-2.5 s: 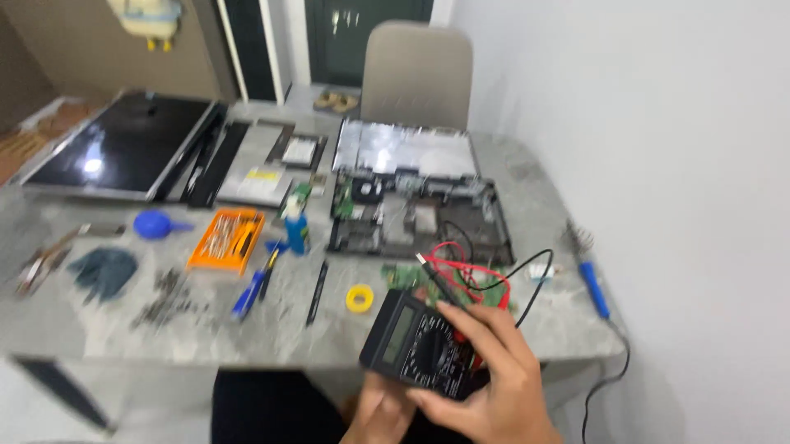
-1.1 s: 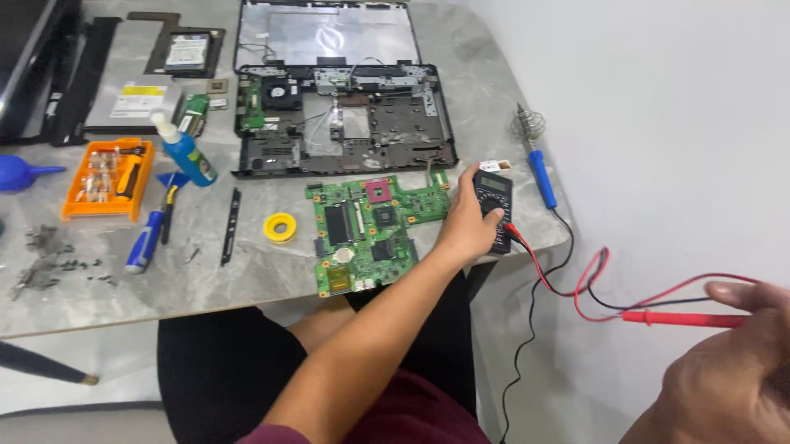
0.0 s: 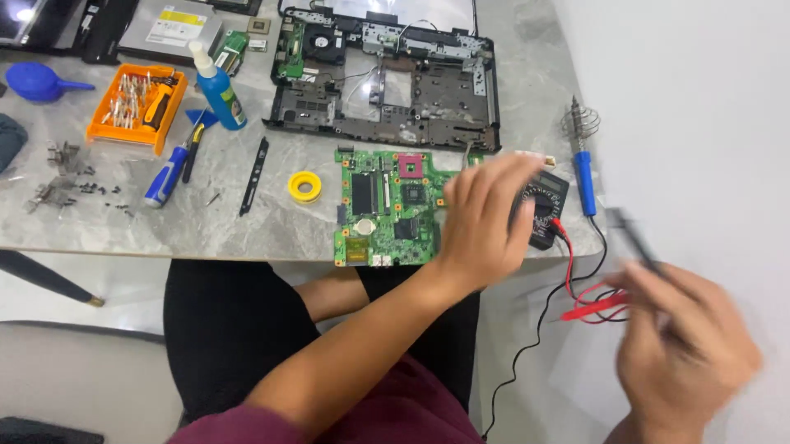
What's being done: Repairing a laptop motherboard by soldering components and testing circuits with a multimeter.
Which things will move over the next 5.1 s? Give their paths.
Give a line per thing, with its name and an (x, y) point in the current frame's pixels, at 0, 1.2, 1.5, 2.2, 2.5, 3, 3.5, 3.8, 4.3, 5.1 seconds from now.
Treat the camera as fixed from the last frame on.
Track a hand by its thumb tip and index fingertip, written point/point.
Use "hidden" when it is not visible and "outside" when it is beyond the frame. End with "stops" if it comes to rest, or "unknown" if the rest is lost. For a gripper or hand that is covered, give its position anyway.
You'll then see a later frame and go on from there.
red test probe: (605, 305) (429, 288) (421, 268) (440, 129) (416, 115) (402, 141) (448, 171) (473, 179) (442, 133) (424, 203)
black test probe: (642, 253) (409, 235) (396, 233) (364, 92) (366, 66) (351, 75) (344, 83) (337, 85) (325, 88) (392, 140)
left hand: (532, 211)/(542, 167) (398, 242)/(417, 221) (393, 239)/(413, 221) (376, 86)/(384, 73) (366, 64)/(387, 67) (348, 68)/(371, 75) (342, 78)/(360, 92) (330, 66)/(349, 91) (320, 54)/(337, 74) (393, 117)/(401, 110)
right hand: (636, 273)/(625, 267) (459, 207)/(437, 200) (420, 211)/(421, 216) (451, 129)/(421, 95) (431, 107)/(414, 101) (401, 100)/(407, 90) (464, 123)/(484, 127) (487, 129)/(495, 147) (469, 95)/(459, 103) (426, 204)/(429, 206)

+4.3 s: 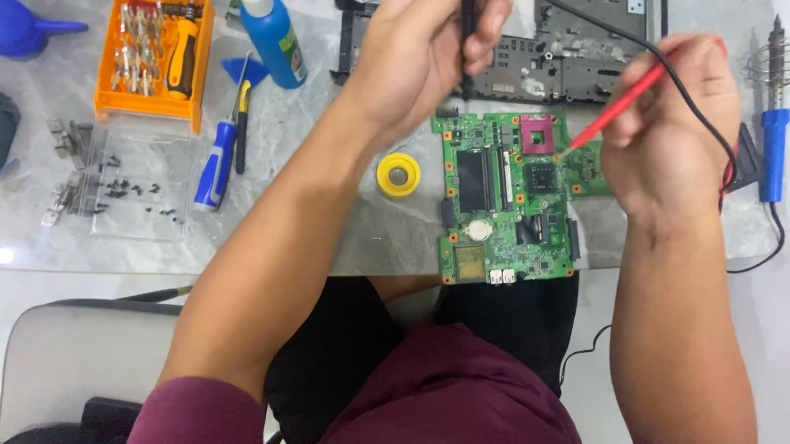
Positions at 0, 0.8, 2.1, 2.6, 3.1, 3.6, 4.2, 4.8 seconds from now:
black digital multimeter: (743, 160) (743, 160) (640, 36) (595, 65) (613, 70) stops
red test probe: (621, 105) (583, 218) (705, 10) (654, 28) (717, 67) (610, 174) (572, 216) (570, 213)
black test probe: (468, 47) (538, 116) (536, 121) (542, 93) (541, 87) (542, 108) (530, 121) (544, 108)
left hand: outside/(495, 20) (542, 76)/(560, 67) (552, 109)/(569, 105) (543, 93)/(556, 79) (542, 88)/(557, 73) (538, 87)/(560, 71) (530, 84)/(549, 70) (555, 69)/(557, 74)
right hand: (699, 44)/(667, 55) (584, 218)/(593, 225) (627, 71)/(633, 58) (580, 84)/(587, 53) (640, 101)/(645, 75) (621, 169)/(601, 165) (554, 203)/(571, 213) (555, 203)/(572, 210)

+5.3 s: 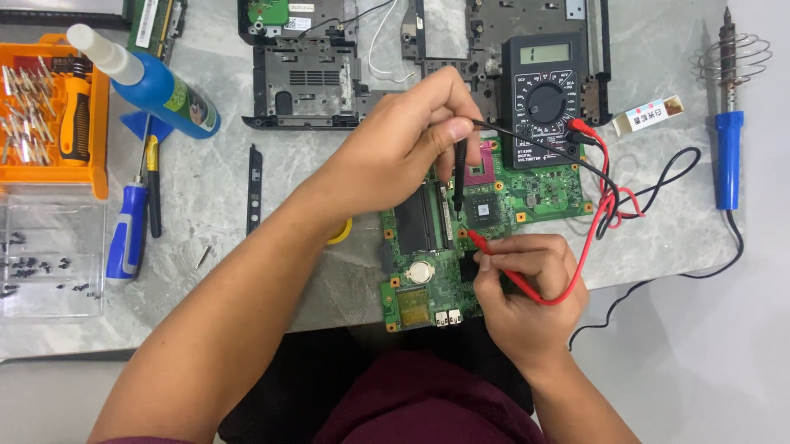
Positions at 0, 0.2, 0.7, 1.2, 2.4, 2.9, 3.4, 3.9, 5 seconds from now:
right hand: (488, 250)/(502, 264) (484, 249)/(499, 264) (484, 248)/(499, 263) (477, 253)/(484, 260) stops

